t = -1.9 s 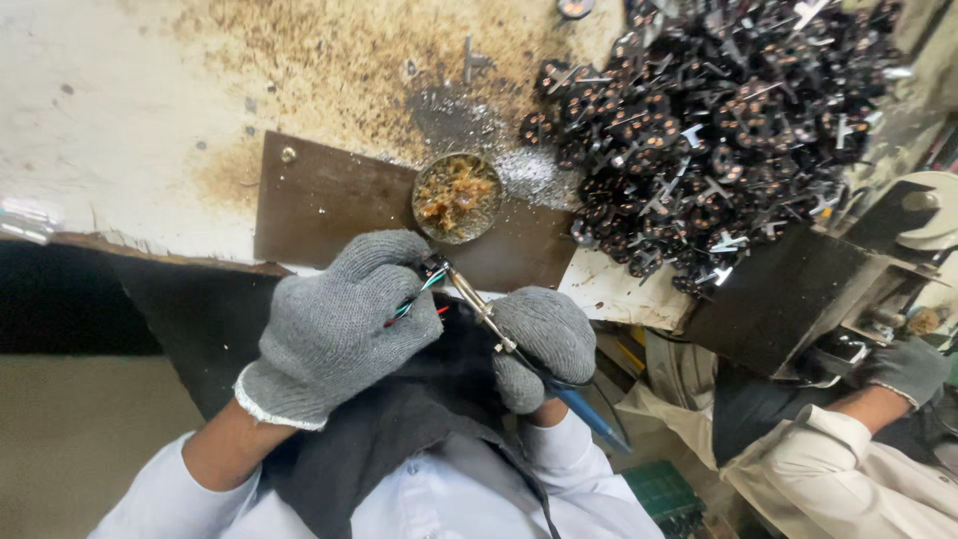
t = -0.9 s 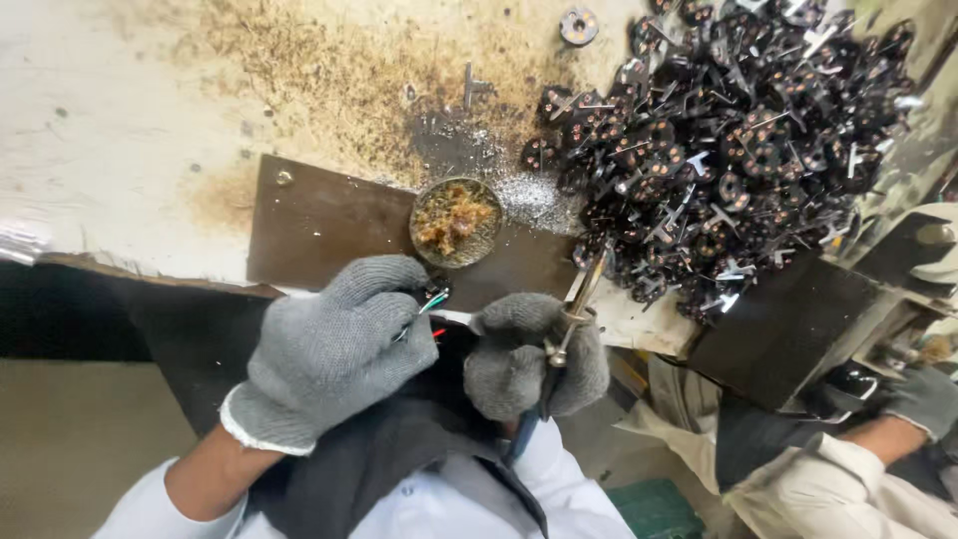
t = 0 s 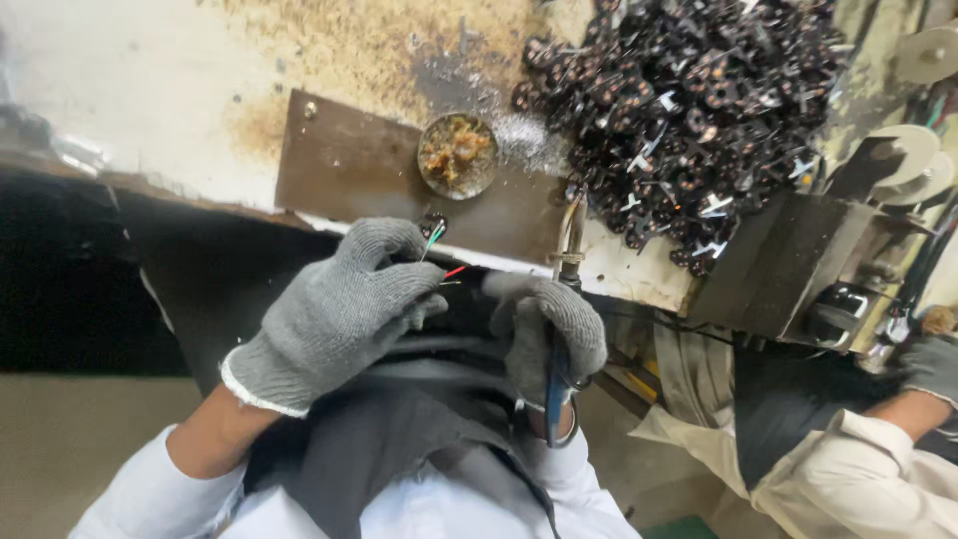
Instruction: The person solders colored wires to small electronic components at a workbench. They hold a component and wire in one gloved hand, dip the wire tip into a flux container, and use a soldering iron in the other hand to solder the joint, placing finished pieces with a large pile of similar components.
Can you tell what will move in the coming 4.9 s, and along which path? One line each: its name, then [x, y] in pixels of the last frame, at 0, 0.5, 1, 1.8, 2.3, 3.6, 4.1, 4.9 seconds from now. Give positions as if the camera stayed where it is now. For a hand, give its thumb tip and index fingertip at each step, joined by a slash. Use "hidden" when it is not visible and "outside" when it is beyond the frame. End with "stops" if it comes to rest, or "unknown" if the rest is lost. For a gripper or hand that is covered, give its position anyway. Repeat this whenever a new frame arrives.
blue-handled soldering iron: [563, 311] [541, 316] [577, 283] [482, 293] [481, 286] [520, 353] [527, 345] [516, 356]
black cable with red, green and white wires: [421, 269] [459, 308] [411, 252] [416, 278] [410, 252] [427, 259] [427, 255] [437, 261]
round black switch component: [434, 226] [465, 272] [463, 271] [460, 271] [444, 239] [437, 248] stops
left hand: [436, 305]/[433, 265] [459, 335]/[458, 309] [432, 248]/[419, 238] [434, 277]/[424, 258] [429, 259]/[413, 237] [435, 282]/[418, 264] [434, 273]/[412, 256] [440, 290]/[428, 265]
right hand: [507, 299]/[527, 291] [479, 325]/[548, 265] [542, 278]/[611, 268] [463, 274]/[474, 261] [450, 267]/[457, 257] [484, 332]/[489, 315] [497, 326]/[497, 315] [496, 335]/[501, 315]

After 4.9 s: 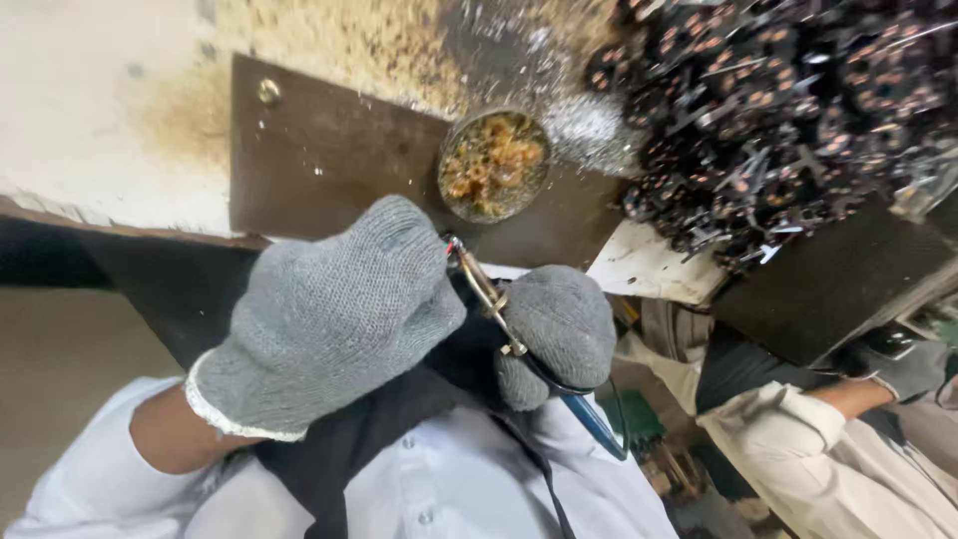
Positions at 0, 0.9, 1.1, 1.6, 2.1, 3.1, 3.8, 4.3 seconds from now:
blue-handled soldering iron: [527, 353] [553, 320] [634, 327] [628, 330] [624, 230] [533, 265] [514, 298] [519, 261]
black cable with red, green and white wires: [448, 256] [437, 249] [442, 247] [432, 254] [333, 228] [396, 252] [351, 243] hidden
round black switch component: [452, 246] [449, 236] [456, 242] [461, 237] [378, 198] [432, 227] [430, 221] hidden
left hand: [449, 294]/[435, 263] [450, 273]/[426, 253] [450, 264]/[422, 252] [454, 253]/[428, 242] [381, 225]/[344, 215] [434, 249]/[401, 237] [348, 255]/[324, 220] unknown
right hand: [508, 328]/[513, 299] [509, 319]/[506, 292] [604, 307]/[589, 282] [630, 281]/[693, 281] [573, 217]/[638, 211] [526, 236]/[537, 226] [520, 244]/[537, 245] [496, 228]/[511, 222]

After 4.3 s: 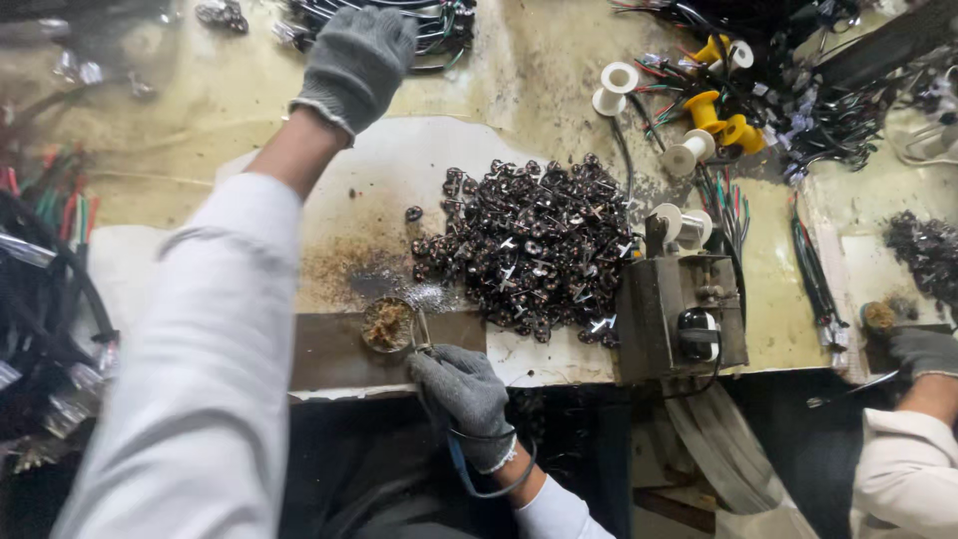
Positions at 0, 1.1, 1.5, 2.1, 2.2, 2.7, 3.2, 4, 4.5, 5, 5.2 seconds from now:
blue-handled soldering iron: [433, 386] [468, 391] [494, 386] [499, 404] [468, 417] [491, 399] [481, 404] [497, 412] [475, 386] [459, 412] [503, 413]
black cable with red, green and white wires: hidden hidden hidden [393, 439] [399, 438] [418, 420] [420, 435] [366, 422] [351, 396] [361, 406] [365, 410]
round black switch component: hidden [415, 360] [415, 360] [415, 360] [415, 360] [415, 360] [415, 360] [415, 360] [415, 360] [402, 387] [382, 371]
left hand: [417, 27]/[420, 7] outside unknown
right hand: [414, 375]/[412, 361] [452, 372]/[456, 348] [479, 368]/[487, 341] [481, 407]/[505, 363] [439, 418]/[463, 370] [443, 421]/[475, 364] [440, 431]/[467, 367] [447, 418]/[491, 370] [442, 382]/[451, 363] [441, 409]/[452, 385] [480, 410]/[478, 388]

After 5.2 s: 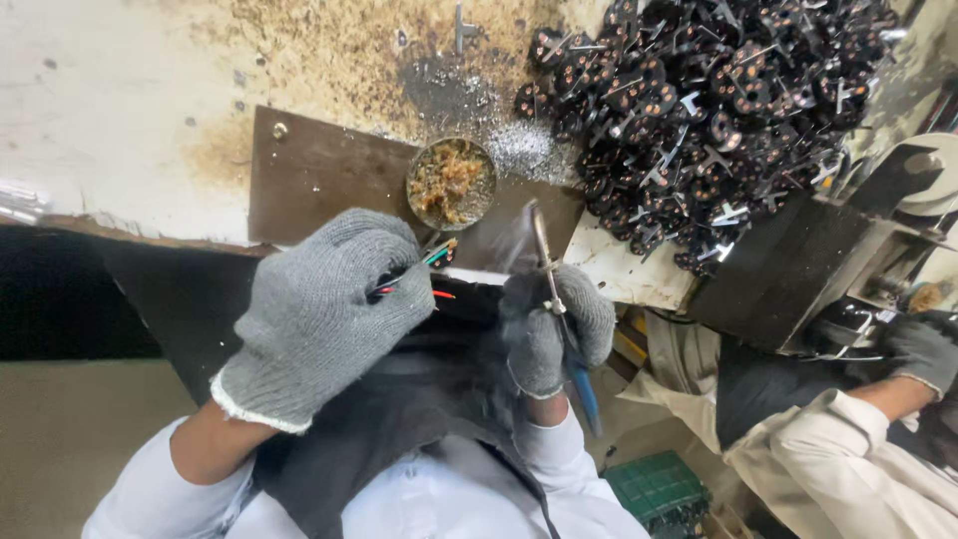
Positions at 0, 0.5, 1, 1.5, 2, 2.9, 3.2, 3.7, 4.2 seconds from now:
blue-handled soldering iron: [561, 322] [553, 337] [544, 351] [558, 332] [524, 357] [525, 358] [534, 342] [543, 336] [543, 337]
black cable with red, green and white wires: [392, 284] [394, 295] [406, 295] [406, 290] [407, 292] [414, 292] stops
left hand: [421, 267]/[409, 257] [421, 293]/[405, 279] [432, 300]/[416, 281] [434, 296]/[411, 281] [437, 297]/[411, 280] [441, 292]/[412, 279] [439, 281]/[415, 270] [441, 284]/[418, 275] [442, 291]/[417, 277]
right hand: [537, 312]/[533, 271] [508, 333]/[513, 304] [508, 336]/[514, 314] [510, 330]/[504, 312] [503, 331]/[501, 313] [496, 345]/[499, 316] [495, 346]/[501, 310] [506, 327]/[506, 298] [498, 334]/[496, 306]

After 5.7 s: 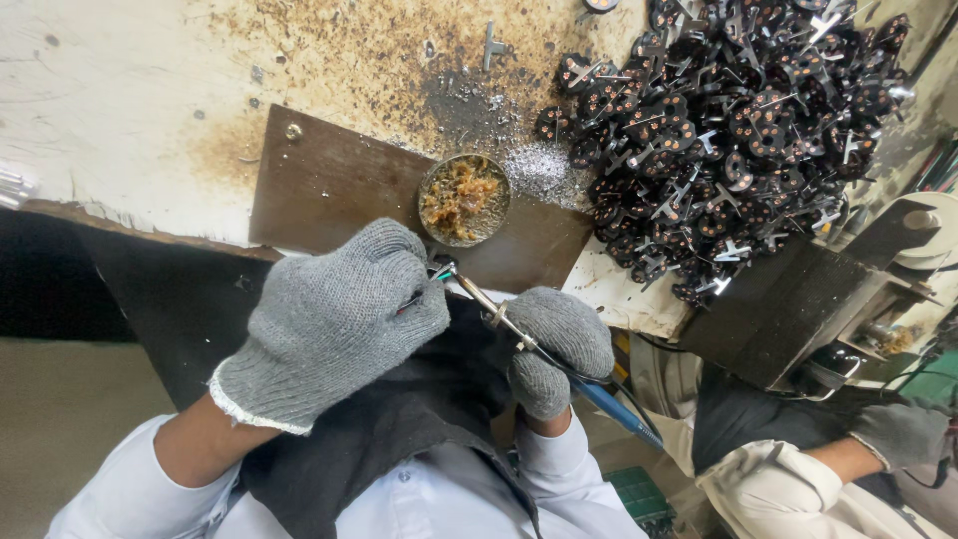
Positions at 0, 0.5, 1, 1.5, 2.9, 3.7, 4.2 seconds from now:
blue-handled soldering iron: [546, 356] [543, 357] [543, 341] [560, 314] [546, 340] [586, 350] [545, 363]
black cable with red, green and white wires: [416, 296] [414, 298] [419, 278] [419, 274] [425, 276] [430, 289] [432, 291]
left hand: [442, 306]/[418, 290] [441, 301]/[417, 291] [444, 286]/[414, 277] [446, 281]/[411, 273] [444, 299]/[413, 288] [442, 302]/[420, 295] [439, 310]/[415, 300]
right hand: [506, 336]/[510, 311] [504, 334]/[509, 311] [499, 333]/[496, 305] [538, 296]/[521, 277] [506, 330]/[514, 298] [563, 309]/[578, 305] [536, 307]/[536, 287]

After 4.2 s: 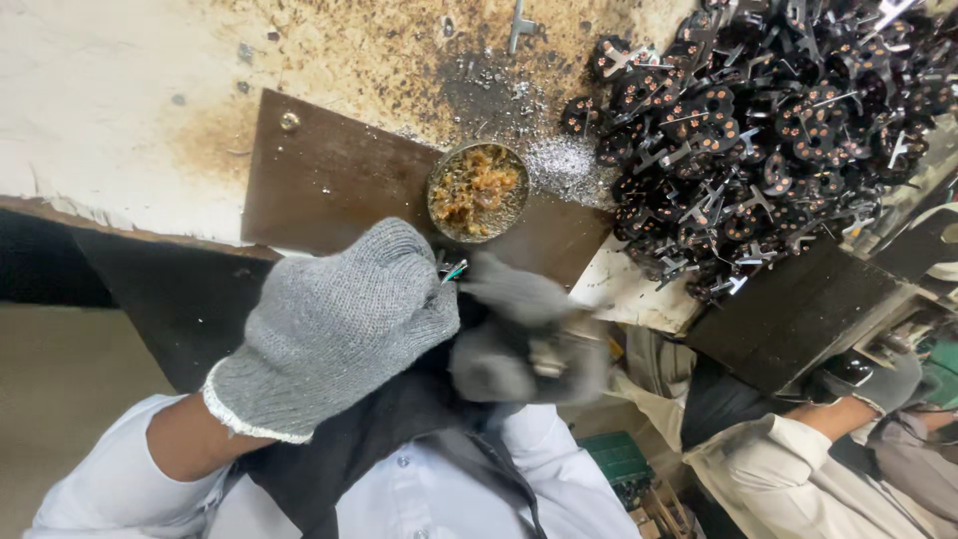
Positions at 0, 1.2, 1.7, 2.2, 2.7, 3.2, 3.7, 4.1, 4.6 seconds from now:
blue-handled soldering iron: [551, 356] [544, 342] [585, 308] [526, 314] [491, 304] [481, 310] [497, 313] [509, 306] [530, 315]
black cable with red, green and white wires: [439, 284] [443, 340] [414, 295] [410, 280] [418, 311] [422, 279] [416, 291] stops
round black switch component: [451, 265] [467, 300] [445, 263] [450, 265] [447, 267] [444, 270] [441, 258] [443, 248] [443, 257]
left hand: [446, 305]/[421, 293] [452, 365]/[450, 340] [436, 286]/[430, 277] [441, 266]/[423, 269] [445, 305]/[428, 290] [428, 291]/[416, 282] [444, 296]/[427, 275] stops
right hand: [546, 299]/[545, 276] [476, 337]/[567, 310] [520, 280]/[604, 280] [483, 282]/[523, 289] [487, 275]/[486, 253] [443, 286]/[463, 292] [455, 268]/[469, 265] [455, 267]/[473, 264] [489, 282]/[490, 283]

